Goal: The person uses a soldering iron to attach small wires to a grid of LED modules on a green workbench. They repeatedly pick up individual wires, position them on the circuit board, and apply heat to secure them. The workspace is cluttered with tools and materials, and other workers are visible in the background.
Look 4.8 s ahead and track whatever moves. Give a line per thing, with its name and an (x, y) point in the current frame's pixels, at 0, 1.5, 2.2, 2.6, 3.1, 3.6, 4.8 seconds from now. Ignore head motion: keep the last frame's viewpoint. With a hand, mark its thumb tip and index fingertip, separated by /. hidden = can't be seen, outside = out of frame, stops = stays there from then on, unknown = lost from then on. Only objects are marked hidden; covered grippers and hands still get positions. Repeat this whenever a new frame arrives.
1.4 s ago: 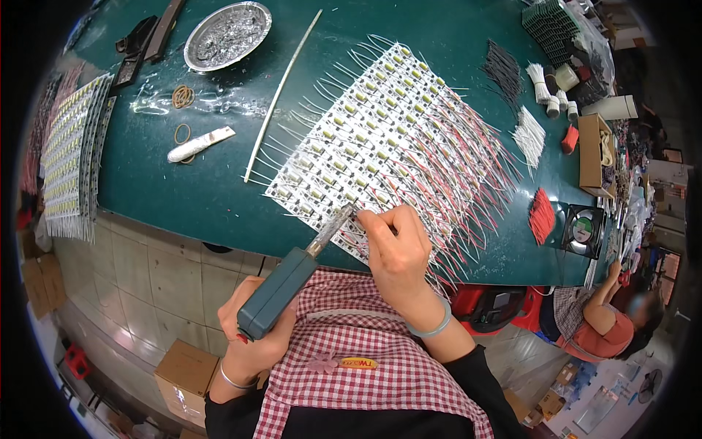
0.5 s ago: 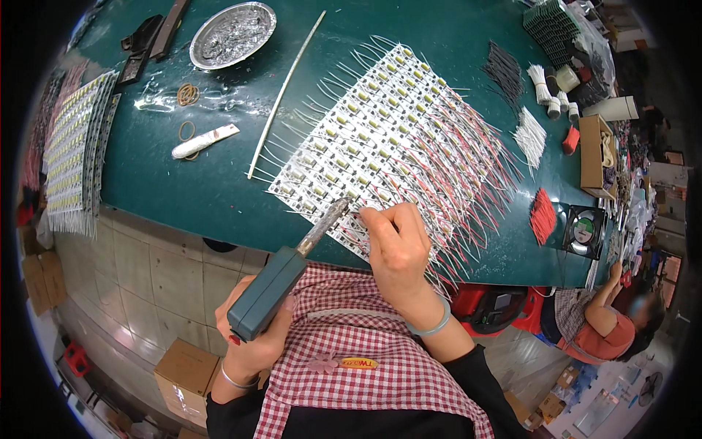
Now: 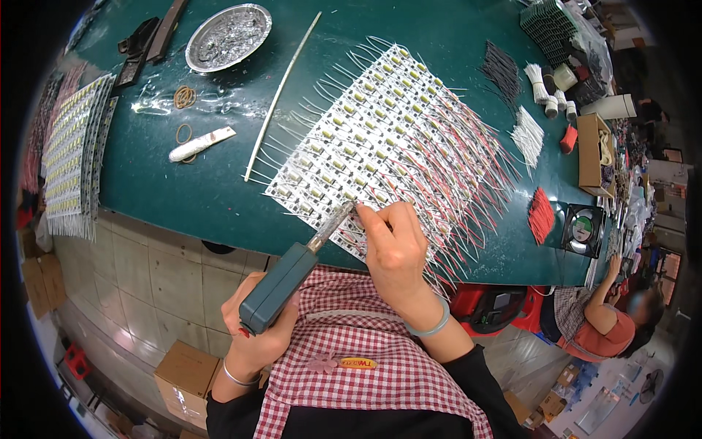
teal soldering gun: (287, 277) (271, 296) (277, 291) (265, 297) (257, 303) (266, 307) (251, 301)
left hand: (290, 299)/(285, 288) (281, 313)/(272, 299) (281, 310)/(273, 300) (275, 313)/(266, 299) (269, 318)/(259, 302) (273, 325)/(264, 312) (263, 320)/(251, 304)
right hand: (371, 225)/(365, 205) (358, 236)/(354, 225) (361, 235)/(355, 224) (363, 236)/(355, 224) (358, 246)/(354, 238) (346, 245)/(343, 237) (346, 247)/(343, 238)

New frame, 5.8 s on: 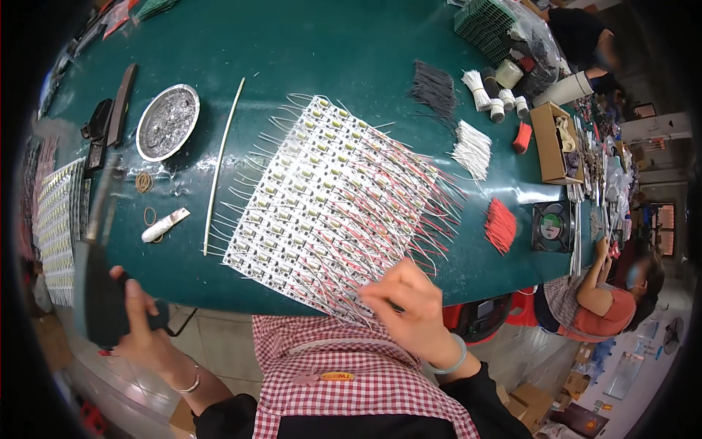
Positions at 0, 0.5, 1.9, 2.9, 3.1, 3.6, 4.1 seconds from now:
teal soldering gun: (101, 288) (178, 327) (226, 360) (137, 232) (140, 234) (142, 236) (137, 245)
left hand: (128, 282)/(112, 269) (208, 337)/(180, 316) (246, 369)/(233, 354) (167, 244)/(153, 230) (171, 248)/(158, 234) (174, 255)/(161, 238) (170, 263)/(145, 242)
right hand: (365, 298)/(365, 291) (307, 302)/(304, 296) (302, 292)/(295, 291) (305, 309)/(297, 299) (315, 316)/(306, 304) (384, 248)/(384, 241) (357, 203)/(358, 198)

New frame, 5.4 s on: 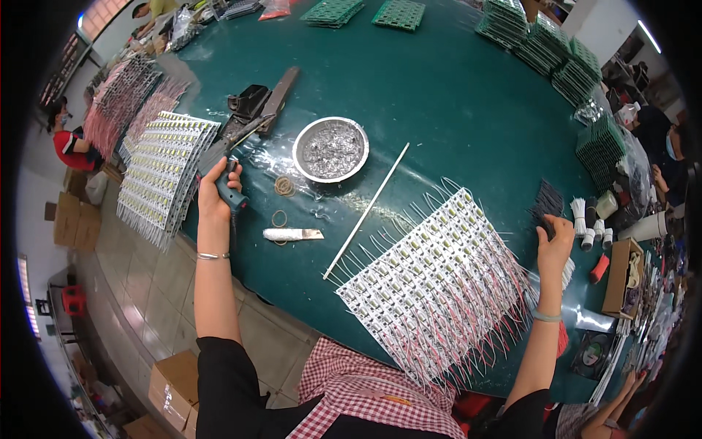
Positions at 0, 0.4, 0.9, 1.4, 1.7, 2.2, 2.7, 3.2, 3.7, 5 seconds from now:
long thin white stick: (366, 212) (366, 212) (362, 194) (304, 343) (312, 338) (322, 329) (361, 302) (382, 283) (396, 275) (408, 285)
left hand: (222, 158)/(231, 162) (238, 194)/(234, 188) (315, 251)/(308, 248) (269, 371)/(274, 375) (277, 368)/(282, 371) (286, 359)/(290, 362) (317, 334)/(317, 329) (334, 317)/(335, 311) (339, 317)/(351, 304) (350, 322)/(367, 307)
right hand: (542, 229)/(547, 219) (511, 250)/(515, 237) (436, 300)/(439, 273) (395, 309)/(391, 291) (359, 307)/(359, 298) (376, 307)/(378, 299) (421, 305)/(427, 292) (417, 309)/(423, 295) (451, 262)/(436, 240) (456, 254)/(449, 246)

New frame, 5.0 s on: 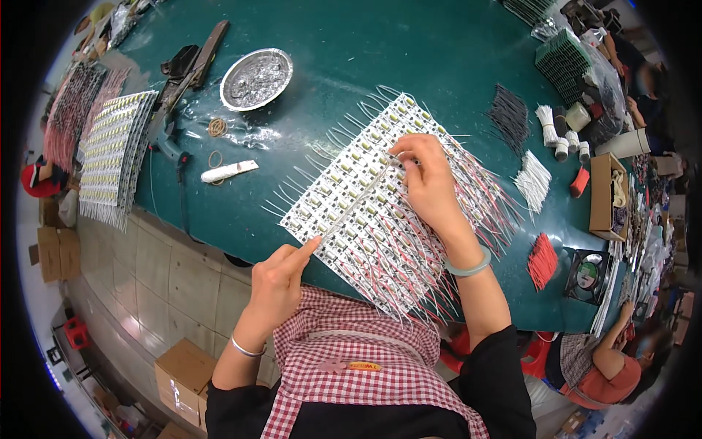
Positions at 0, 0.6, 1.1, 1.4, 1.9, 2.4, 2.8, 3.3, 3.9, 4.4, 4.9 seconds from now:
long thin white stick: (354, 204) (352, 203) (359, 200) (365, 207) (364, 205) (364, 209) (362, 206) (339, 190) (372, 158) (380, 151) (387, 154)
left hand: (302, 260)/(316, 237) (304, 258)/(318, 234) (307, 258)/(325, 235) (306, 262)/(328, 239) (306, 268)/(330, 236) (313, 274)/(338, 240) (304, 273)/(330, 240) (284, 261)/(301, 234) (323, 217)/(350, 186) (338, 205)/(360, 166) (337, 205)/(367, 169)
right hand: (406, 165)/(396, 156) (375, 212)/(378, 208) (412, 171)/(396, 163) (414, 176)/(401, 171) (412, 187)/(392, 175) (405, 194)/(389, 185) (410, 195)/(388, 182) (435, 166)/(422, 147) (433, 167)/(425, 147) (445, 157)/(437, 131) (449, 138)/(432, 107)

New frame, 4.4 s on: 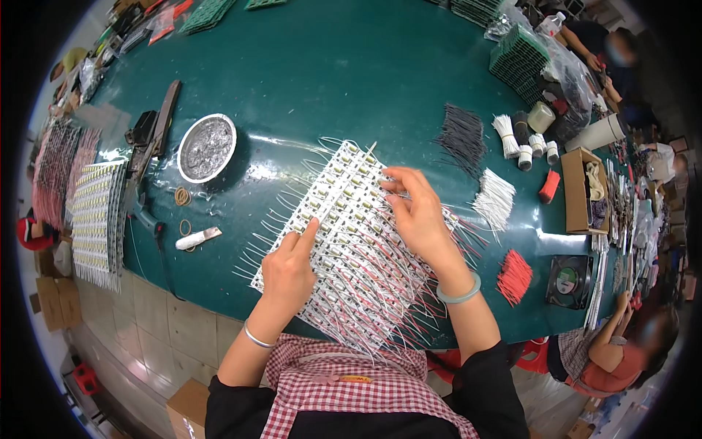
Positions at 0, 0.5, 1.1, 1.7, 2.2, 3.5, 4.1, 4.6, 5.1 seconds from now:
long thin white stick: (333, 199) (341, 200) (352, 206) (356, 214) (266, 170) (256, 179) stops
left hand: (301, 255)/(314, 219) (301, 256)/(321, 221) (313, 257)/(336, 222) (331, 271)/(343, 230) (251, 244)/(253, 203) (146, 192)/(139, 203) unknown
right hand: (397, 195)/(386, 171) (401, 173)/(381, 143) (400, 173)/(385, 165) (385, 183)/(392, 168) (340, 280)/(341, 236) (500, 279)/(506, 276) (510, 279)/(514, 274) (509, 246)/(511, 240) (501, 234)/(503, 227)

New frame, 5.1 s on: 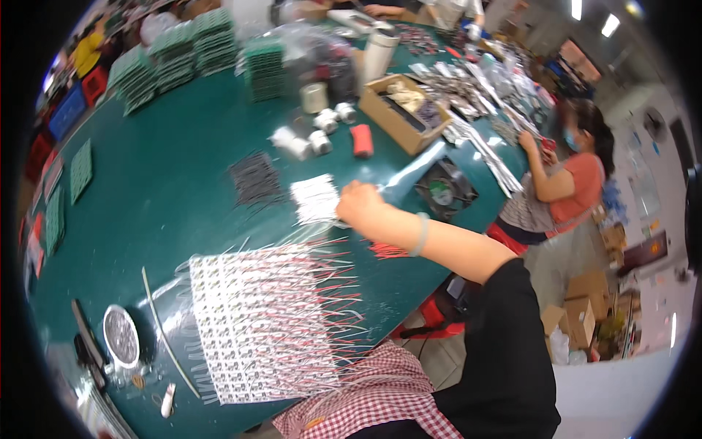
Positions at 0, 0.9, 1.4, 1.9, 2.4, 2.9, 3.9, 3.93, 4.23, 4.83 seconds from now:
teal soldering gun: hidden (174, 317) (183, 310) (186, 309) (179, 309) (177, 324) stops
left hand: (126, 408)/(116, 385) (220, 340)/(207, 334) (225, 333)/(218, 330) (226, 331)/(221, 335) (222, 331)/(215, 329) (221, 348)/(210, 338) (226, 346)/(218, 341) stops
right hand: (357, 216)/(353, 209) (249, 262)/(233, 257) (248, 265)/(232, 257) (248, 265)/(232, 256) (248, 264)/(232, 257) (246, 276)/(231, 267) stops

